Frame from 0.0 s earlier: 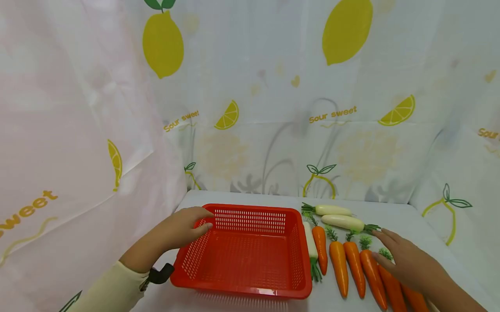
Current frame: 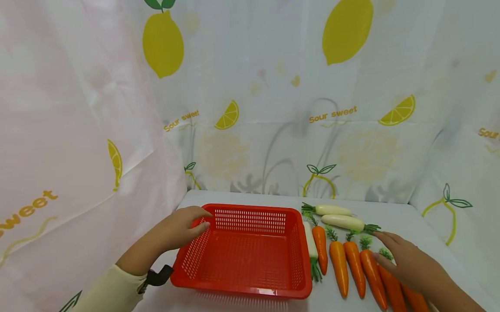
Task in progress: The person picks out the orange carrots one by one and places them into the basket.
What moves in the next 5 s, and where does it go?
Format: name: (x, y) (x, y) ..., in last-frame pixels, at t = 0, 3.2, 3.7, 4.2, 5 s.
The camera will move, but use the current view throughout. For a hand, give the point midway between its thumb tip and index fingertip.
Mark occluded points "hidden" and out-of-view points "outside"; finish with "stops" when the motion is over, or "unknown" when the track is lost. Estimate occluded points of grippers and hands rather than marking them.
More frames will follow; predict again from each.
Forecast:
orange carrot: (416, 300) hidden hidden (402, 283) (375, 273)
left hand: (205, 224) (189, 229) stops

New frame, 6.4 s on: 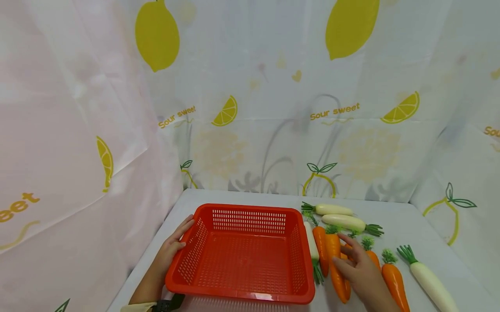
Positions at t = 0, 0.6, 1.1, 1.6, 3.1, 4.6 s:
orange carrot: (335, 261) (322, 256) (312, 252) (302, 249) (268, 246) (237, 240)
right hand: (330, 244) (318, 239) (308, 233) (298, 231) (261, 231) (231, 223)

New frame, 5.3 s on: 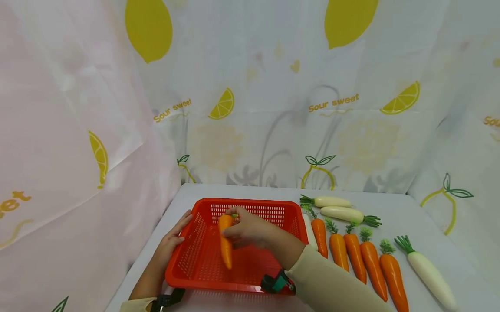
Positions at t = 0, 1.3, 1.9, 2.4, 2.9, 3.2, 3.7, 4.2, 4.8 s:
orange carrot: (226, 239) (218, 246) (211, 251) (205, 252) stops
right hand: (218, 224) (209, 233) (211, 234) (210, 233) (206, 234) (208, 232) (221, 227) (231, 230) (243, 230)

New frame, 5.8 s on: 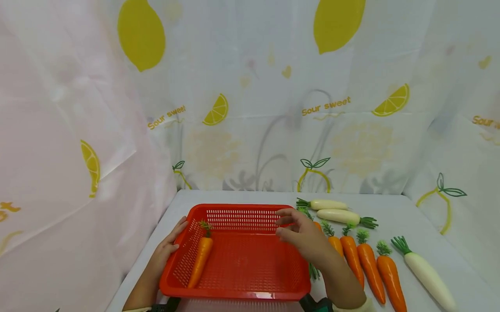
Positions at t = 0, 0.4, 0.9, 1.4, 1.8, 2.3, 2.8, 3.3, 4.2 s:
right hand: (272, 222) (286, 220) (305, 227) (319, 237) (328, 241) (341, 242) (355, 246) (373, 248) (383, 262)

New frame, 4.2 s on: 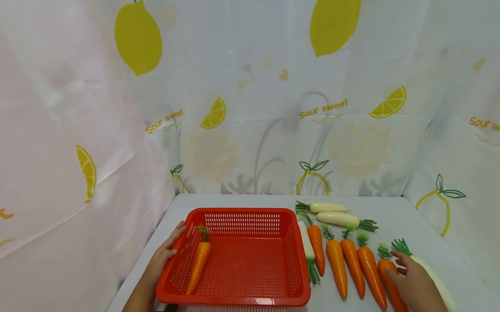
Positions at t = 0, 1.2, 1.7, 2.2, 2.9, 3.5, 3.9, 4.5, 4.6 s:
orange carrot: (391, 284) (391, 283) (393, 282) (390, 280) (385, 276) (371, 275) (355, 272) (339, 267) (337, 267)

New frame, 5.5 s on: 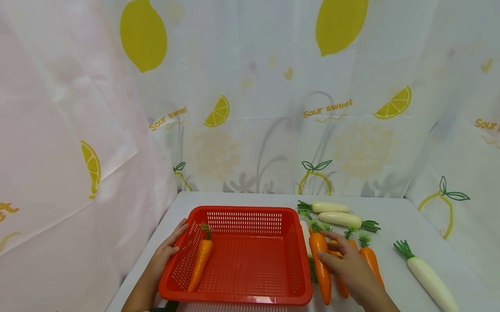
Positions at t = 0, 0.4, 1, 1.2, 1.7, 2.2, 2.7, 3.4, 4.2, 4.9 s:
orange carrot: (321, 263) (314, 264) (311, 260) (310, 258) (299, 253) (282, 243) (265, 241) (249, 236) (229, 239) (223, 250)
right hand: (314, 242) (307, 242) (304, 238) (302, 236) (291, 231) (274, 223) (256, 221) (240, 219) (222, 221) (217, 233)

